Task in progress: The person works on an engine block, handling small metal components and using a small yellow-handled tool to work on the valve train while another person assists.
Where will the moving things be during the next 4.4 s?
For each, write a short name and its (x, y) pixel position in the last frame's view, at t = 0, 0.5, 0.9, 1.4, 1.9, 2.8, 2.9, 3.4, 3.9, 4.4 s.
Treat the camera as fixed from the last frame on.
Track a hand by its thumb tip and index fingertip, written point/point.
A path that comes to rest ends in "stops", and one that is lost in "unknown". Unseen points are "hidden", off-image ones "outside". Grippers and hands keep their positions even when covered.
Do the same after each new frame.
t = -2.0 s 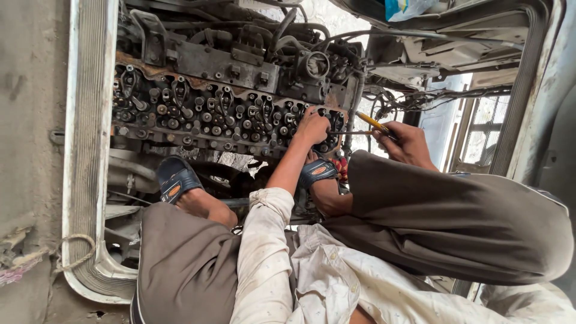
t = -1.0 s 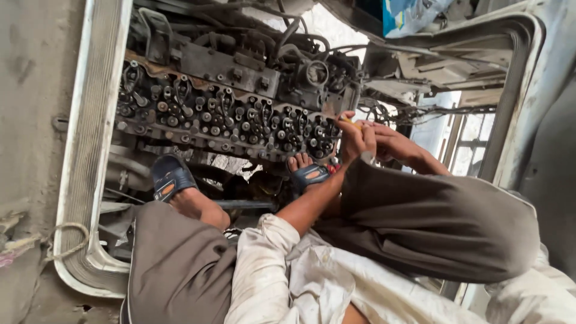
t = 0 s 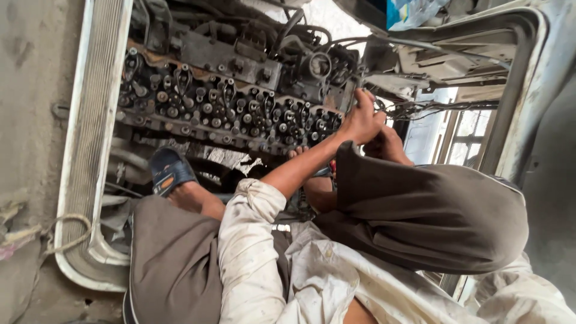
yellow-handled T-wrench: (365, 97) (372, 100) (380, 107) (356, 117) (313, 134) (300, 123) (304, 124) (309, 110) (311, 135) (303, 116)
left hand: (380, 110)/(368, 98) (386, 119)/(368, 94) (355, 124)/(353, 112) (354, 130)/(344, 135) (324, 144)/(319, 136) (313, 132)/(299, 126) (316, 132)/(302, 127) (323, 128)/(311, 118) (303, 126)/(304, 115) (298, 116)/(297, 108)
right hand: (376, 130)/(371, 141) (381, 128)/(374, 144) (375, 124)/(368, 130) (354, 136)/(352, 137) (318, 150)/(316, 146) (317, 138)/(312, 139) (316, 137)/(311, 139) (315, 137)/(314, 143) (320, 144)/(322, 154) (309, 128)/(318, 140)

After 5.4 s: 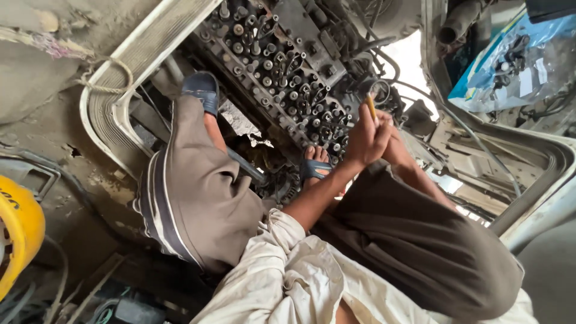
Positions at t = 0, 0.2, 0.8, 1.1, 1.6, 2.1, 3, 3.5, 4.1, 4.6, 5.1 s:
yellow-handled T-wrench: (371, 108) (368, 102) (371, 94) (384, 88) (369, 102) (327, 123) (319, 119) (319, 118) (317, 113) (316, 118) (336, 106)
left hand: (386, 119)/(372, 98) (381, 118)/(369, 105) (382, 115)/(364, 92) (393, 111)/(376, 82) (361, 108)/(364, 99) (324, 133)/(328, 123) (328, 137)/(312, 108) (332, 121)/(322, 113) (334, 121)/(317, 108) (330, 122)/(323, 107) (344, 139)/(332, 103)
right hand: (379, 125)/(370, 125) (372, 144)/(371, 136) (365, 129)/(363, 127) (370, 123)/(365, 123) (359, 116)/(353, 119) (333, 140)/(332, 134) (326, 133)/(328, 140) (337, 140)/(323, 134) (335, 135)/(327, 136) (333, 135)/(330, 132) (338, 119)/(349, 120)

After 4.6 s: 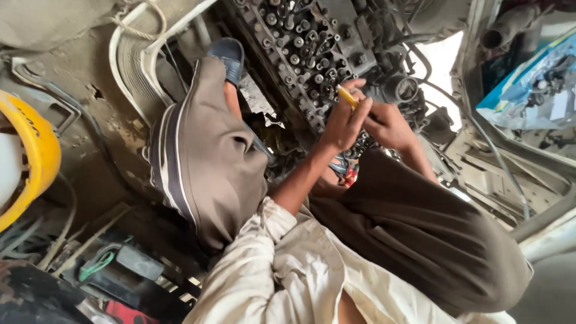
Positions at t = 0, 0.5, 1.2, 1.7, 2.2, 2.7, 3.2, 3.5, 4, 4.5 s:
yellow-handled T-wrench: (348, 97) (372, 88) (365, 98) (370, 88) (354, 89) (355, 82) (351, 66) (350, 63) (347, 72) (345, 60)
left hand: (363, 103)/(358, 88) (375, 122)/(369, 84) (373, 121)/(372, 82) (372, 116)/(373, 88) (367, 109)/(350, 74) (370, 81)/(360, 74) (366, 70)/(354, 63) (367, 65)/(353, 60) (359, 70)/(347, 60) (351, 85)/(339, 57)
right hand: (362, 118)/(359, 114) (372, 102)/(382, 105) (369, 109)/(380, 112) (371, 100)/(379, 103) (361, 102)/(361, 106) (370, 101)/(357, 94) (369, 88)/(361, 88) (370, 85)/(361, 85) (361, 86)/(363, 81) (349, 77)/(359, 75)

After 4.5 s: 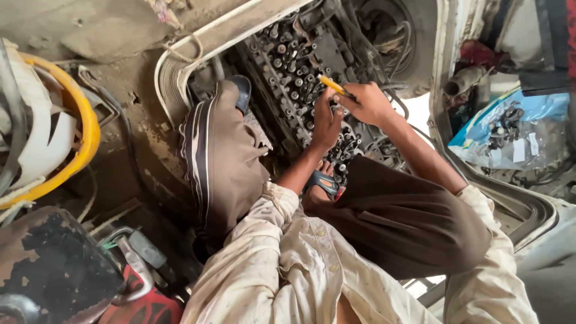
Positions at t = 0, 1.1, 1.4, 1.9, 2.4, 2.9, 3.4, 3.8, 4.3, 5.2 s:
yellow-handled T-wrench: (335, 86) (311, 90) (310, 87) (312, 87) (336, 63) (338, 62) (335, 65) (334, 44) (343, 36) (345, 22)
left hand: (339, 107)/(330, 85) (325, 90)/(316, 83) (326, 84)/(317, 81) (323, 89)/(312, 84) (352, 78)/(349, 61) (351, 76)/(350, 66) (342, 76)/(332, 57) (347, 52)/(340, 46) (359, 45)/(349, 41) (339, 35)/(344, 33)
right hand: (338, 99)/(346, 98) (332, 104)/(323, 101) (334, 100)/(326, 97) (332, 106)/(328, 104) (342, 80)/(344, 70) (343, 76)/(347, 70) (344, 82)/(340, 79) (346, 72)/(337, 72) (353, 64)/(343, 68) (346, 45)/(341, 47)

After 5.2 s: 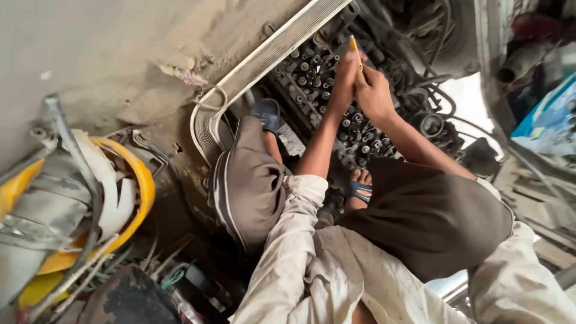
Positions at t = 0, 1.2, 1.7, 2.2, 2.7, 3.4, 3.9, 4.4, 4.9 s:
yellow-handled T-wrench: (355, 49) (330, 75) (319, 69) (326, 56) (333, 45) (345, 50) (339, 63) (336, 48) (334, 44)
left hand: (351, 61)/(357, 56) (319, 81)/(321, 66) (330, 62)/(329, 62) (339, 53)/(335, 52) (346, 45)/(344, 45) (359, 54)/(364, 39) (351, 61)/(348, 45) (339, 51)/(354, 35) (336, 52)/(357, 39)
right hand: (357, 73)/(353, 74) (339, 84)/(342, 79) (340, 76)/(330, 68) (347, 69)/(339, 59) (354, 61)/(350, 46) (363, 64)/(363, 58) (354, 64)/(347, 57) (350, 55)/(353, 54) (346, 52)/(351, 52)

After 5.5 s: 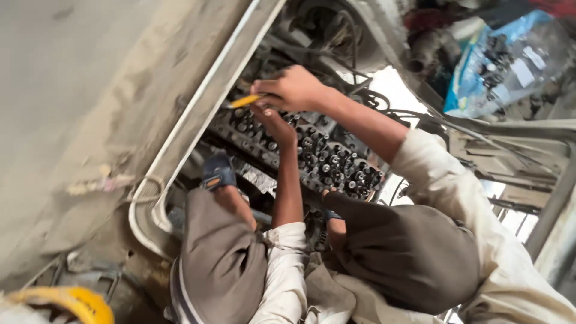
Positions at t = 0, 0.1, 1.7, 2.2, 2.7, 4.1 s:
yellow-handled T-wrench: (247, 100) (238, 78) hidden hidden hidden hidden
right hand: (259, 102)/(258, 88) (250, 86)/(253, 71) unknown

